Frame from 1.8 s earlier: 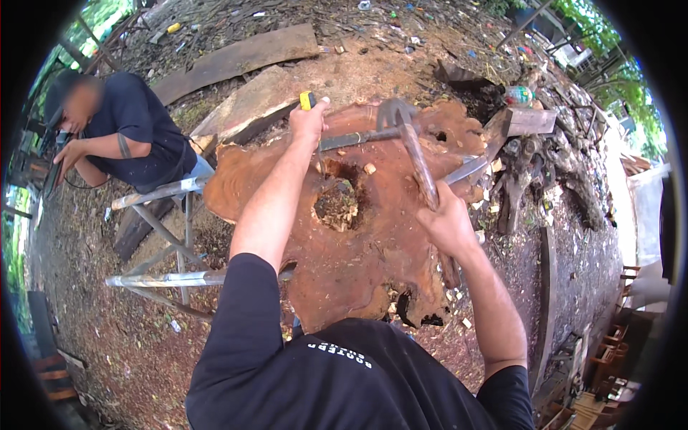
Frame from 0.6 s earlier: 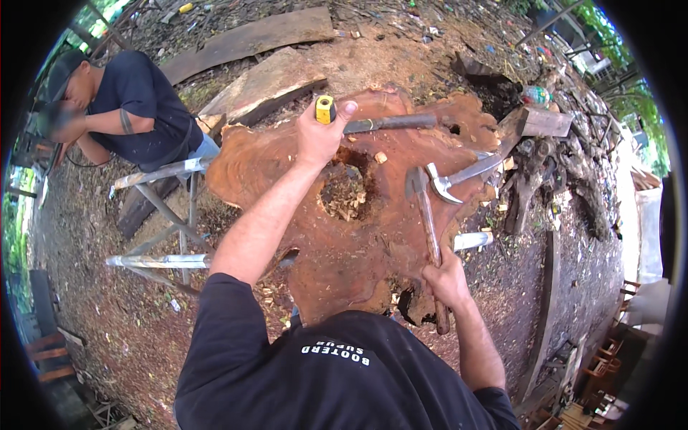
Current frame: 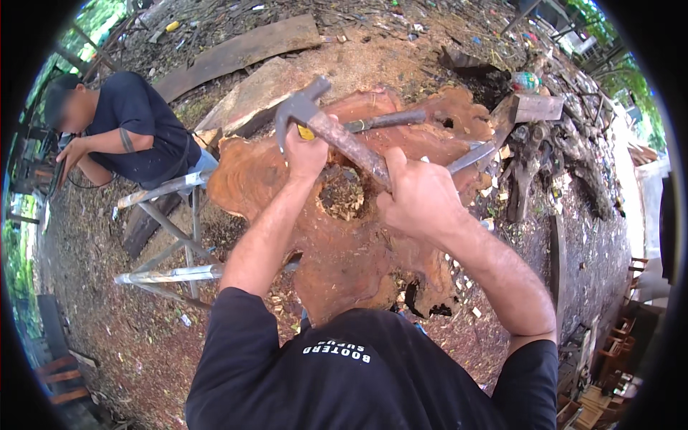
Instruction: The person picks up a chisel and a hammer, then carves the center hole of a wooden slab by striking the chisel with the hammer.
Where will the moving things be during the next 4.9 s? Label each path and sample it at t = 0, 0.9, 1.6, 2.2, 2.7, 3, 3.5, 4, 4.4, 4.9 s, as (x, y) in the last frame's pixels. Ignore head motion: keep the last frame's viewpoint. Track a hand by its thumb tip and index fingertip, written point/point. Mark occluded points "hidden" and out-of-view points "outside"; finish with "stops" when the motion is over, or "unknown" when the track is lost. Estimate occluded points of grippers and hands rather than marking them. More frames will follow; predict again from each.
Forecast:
yellow and black handled chisel: (306, 134) (315, 133) (314, 111) (308, 125) (305, 129) (308, 130) (301, 104) (296, 91) (300, 120) (306, 125)
dark claw hammer with long brown handle: (365, 159) (370, 157) (433, 209) (422, 157) (353, 135) (358, 147) (381, 146) (434, 220) (438, 231) (433, 230)
left hand: (332, 118)/(328, 121) (334, 117)/(332, 118) (340, 92)/(328, 108) (334, 111)/(326, 123) (333, 113)/(325, 124) (330, 117)/(325, 118) (324, 91)/(317, 104) (309, 67)/(305, 77) (313, 108)/(306, 106) (322, 115)/(311, 113)
right hand: (389, 190)/(400, 170) (387, 182)/(398, 162) (431, 236)/(435, 221) (420, 204)/(430, 182) (379, 184)/(392, 166) (383, 177)/(394, 160) (393, 178)/(408, 162) (430, 243)/(435, 231) (435, 255)/(435, 245) (430, 255)/(432, 247)

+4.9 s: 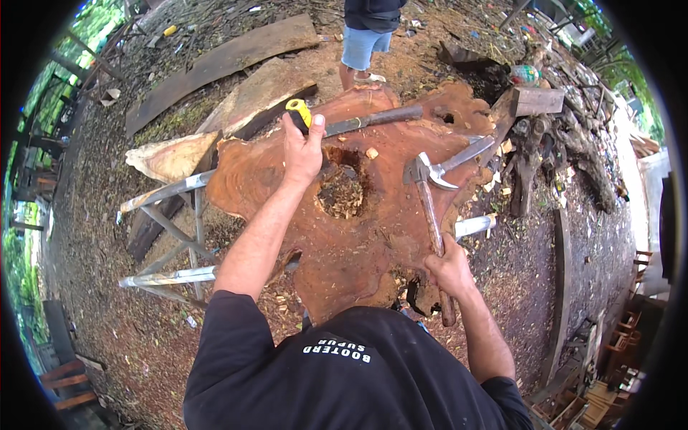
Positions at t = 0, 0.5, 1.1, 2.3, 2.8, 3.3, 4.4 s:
yellow and black handled chisel: (302, 125) (322, 128) (321, 139) (319, 141) (321, 119) (324, 110) (329, 143)
dark claw hammer with long brown handle: (433, 227) (425, 203) (396, 162) (377, 161) (385, 160) (437, 221) (381, 174)
left hand: (317, 114)/(307, 112) (337, 127)/(326, 116) (335, 145)/(328, 132) (335, 147)/(332, 138) (333, 118)/(328, 108) (335, 108)/(329, 98) (337, 152)/(336, 139)
right hand: (431, 252)/(432, 244) (423, 237)/(425, 219) (400, 209)/(419, 189) (393, 196)/(408, 173) (390, 188)/(405, 173) (433, 247)/(440, 236) (395, 198)/(410, 180)

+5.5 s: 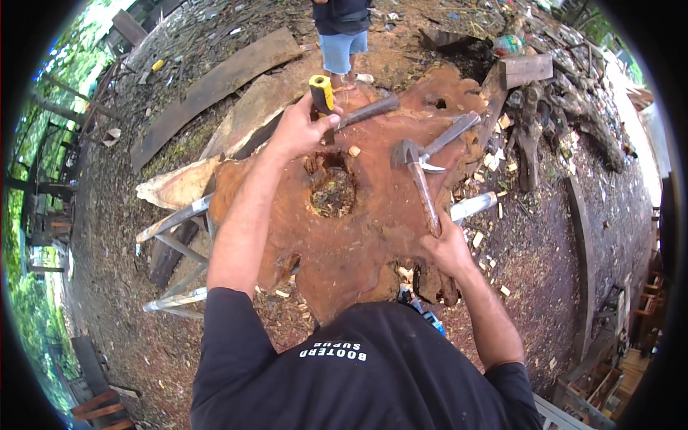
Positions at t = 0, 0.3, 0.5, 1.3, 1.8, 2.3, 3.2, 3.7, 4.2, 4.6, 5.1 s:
yellow and black handled chisel: (325, 107) (309, 128) (313, 128) (311, 141) (310, 141) (311, 142) (313, 130) (348, 194) (289, 134) (299, 128) (300, 127)
dark claw hammer with long brown handle: (427, 204) (428, 211) (423, 210) (358, 123) (359, 111) (351, 125) (394, 184) (441, 206) (430, 237) stops
left hand: (336, 116)/(333, 103) (318, 134)/(316, 119) (322, 135)/(320, 123) (322, 149)/(321, 136) (323, 149)/(322, 138) (323, 149)/(322, 140) (334, 127)/(327, 129) (362, 188)/(352, 190) (289, 116)/(286, 107) (313, 116)/(303, 112) (317, 117)/(302, 108)
right hand: (426, 232)/(429, 218) (426, 239)/(428, 224) (423, 238)/(427, 226) (375, 163)/(391, 142) (375, 151)/(391, 133) (368, 154)/(382, 133) (394, 204)/(406, 196) (434, 230)/(434, 220) (426, 257)/(426, 248) stops

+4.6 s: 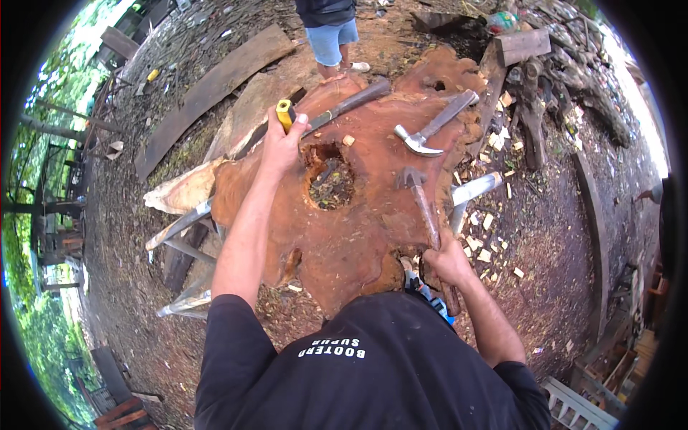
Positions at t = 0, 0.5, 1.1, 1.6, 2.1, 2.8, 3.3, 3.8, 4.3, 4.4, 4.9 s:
yellow and black handled chisel: (289, 124) (290, 123) (305, 129) (304, 132) (311, 135) (312, 136) (322, 134) (335, 141) (302, 128) (303, 129) (312, 129)
dark claw hammer with long brown handle: (430, 227) (430, 223) (431, 207) (405, 181) (410, 182) (356, 142) (364, 131) (379, 167) (407, 169) (405, 169) (361, 142)
left hand: (301, 111)/(292, 108) (305, 111)/(291, 104) (320, 125)/(303, 109) (315, 131)/(311, 123) (318, 139)/(320, 130) (324, 143)/(324, 135) (332, 142)/(332, 135) (337, 153)/(333, 141) (314, 132)/(311, 125) (315, 134)/(312, 127) (324, 135)/(320, 127)
right hand: (429, 249)/(432, 236) (428, 246)/(432, 233) (433, 233)/(433, 219) (412, 212)/(411, 193) (417, 214)/(414, 195) (369, 164)/(381, 141) (372, 161)/(386, 143) (388, 193)/(397, 176) (408, 194)/(417, 181) (405, 194)/(414, 179) (372, 158)/(382, 138)

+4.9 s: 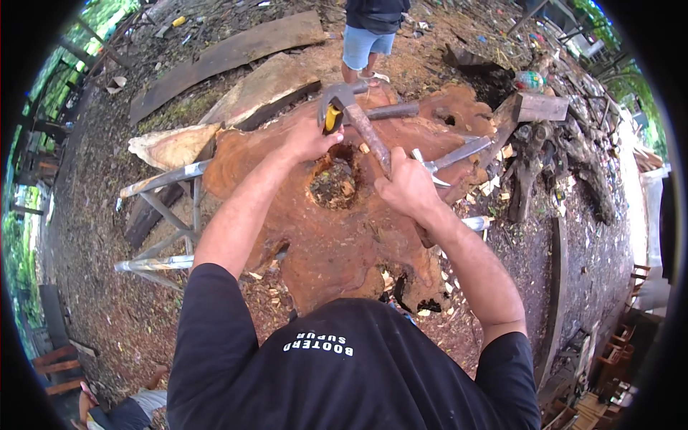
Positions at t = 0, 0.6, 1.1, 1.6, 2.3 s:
dark claw hammer with long brown handle: (380, 153) (385, 141) (398, 125) (423, 96) (376, 151)
left hand: (340, 134)/(338, 125) (340, 134)/(336, 127) (340, 135)/(336, 127) (339, 135)/(336, 128) (345, 150)/(340, 139)
right hand: (386, 172)/(400, 156) (391, 162)/(404, 149) (391, 150)/(405, 140) (406, 136)/(421, 123) (388, 179)/(397, 166)

